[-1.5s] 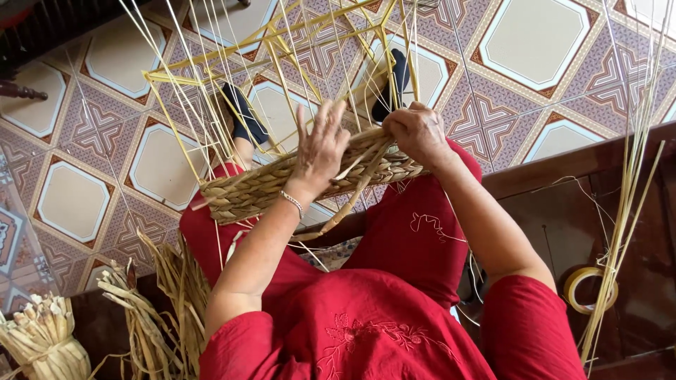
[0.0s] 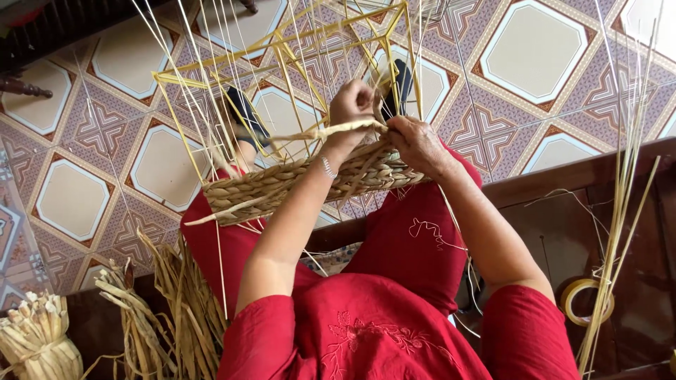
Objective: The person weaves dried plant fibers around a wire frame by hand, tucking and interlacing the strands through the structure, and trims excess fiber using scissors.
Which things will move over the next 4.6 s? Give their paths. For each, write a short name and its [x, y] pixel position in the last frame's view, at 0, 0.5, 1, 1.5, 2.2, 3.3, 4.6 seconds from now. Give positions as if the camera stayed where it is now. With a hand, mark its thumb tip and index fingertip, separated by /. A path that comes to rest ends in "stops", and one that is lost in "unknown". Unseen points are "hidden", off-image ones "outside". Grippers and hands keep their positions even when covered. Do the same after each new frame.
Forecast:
yellow wire basket frame with woven fiber band: [299, 137] [305, 133] [305, 132] [314, 128] [308, 133] [322, 124] [322, 125]
long dried fiber strand: [312, 134] [282, 193] [286, 171] [280, 181] [267, 182] [353, 198] [299, 139]
second dried fiber strand: [275, 196] [355, 119] [368, 168] [374, 153] [322, 78] [360, 146] [358, 159]
left hand: [382, 96]/[374, 99] [353, 143]/[370, 132] [348, 155]/[350, 152] [369, 179]/[359, 157] [362, 123]/[364, 124] [351, 155]/[348, 146] [337, 123]/[348, 133]
right hand: [389, 132]/[388, 131] [381, 129]/[383, 127] [389, 122]/[386, 125] [376, 131]/[375, 123] [380, 135]/[380, 133] [384, 124]/[385, 117] [375, 127]/[376, 128]

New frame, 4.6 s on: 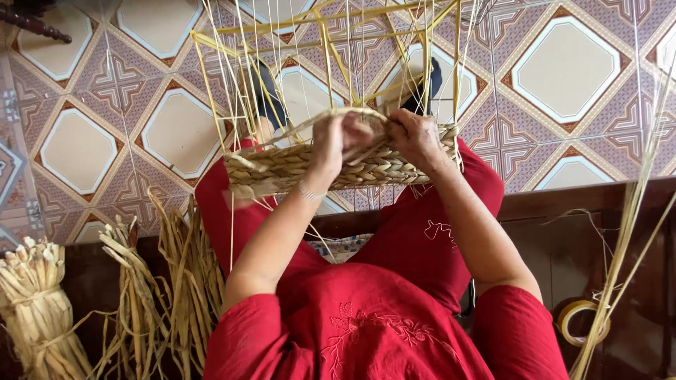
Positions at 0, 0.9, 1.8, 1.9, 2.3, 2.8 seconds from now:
long dried fiber strand: [312, 125] [372, 164] [337, 67] [337, 66] [207, 118] [347, 183]
second dried fiber strand: [368, 153] [364, 143] [366, 147] [369, 147] [332, 105] [357, 143]
left hand: [352, 114]/[362, 125] [354, 144]/[355, 143] [360, 129]/[364, 120] [361, 123]/[363, 119] [362, 141]/[368, 145] [336, 144]/[338, 141]
right hand: [389, 123]/[390, 124] [384, 119]/[390, 114] [380, 131]/[378, 129] [381, 132]/[380, 130] [376, 126]/[374, 121] [379, 123]/[378, 127]

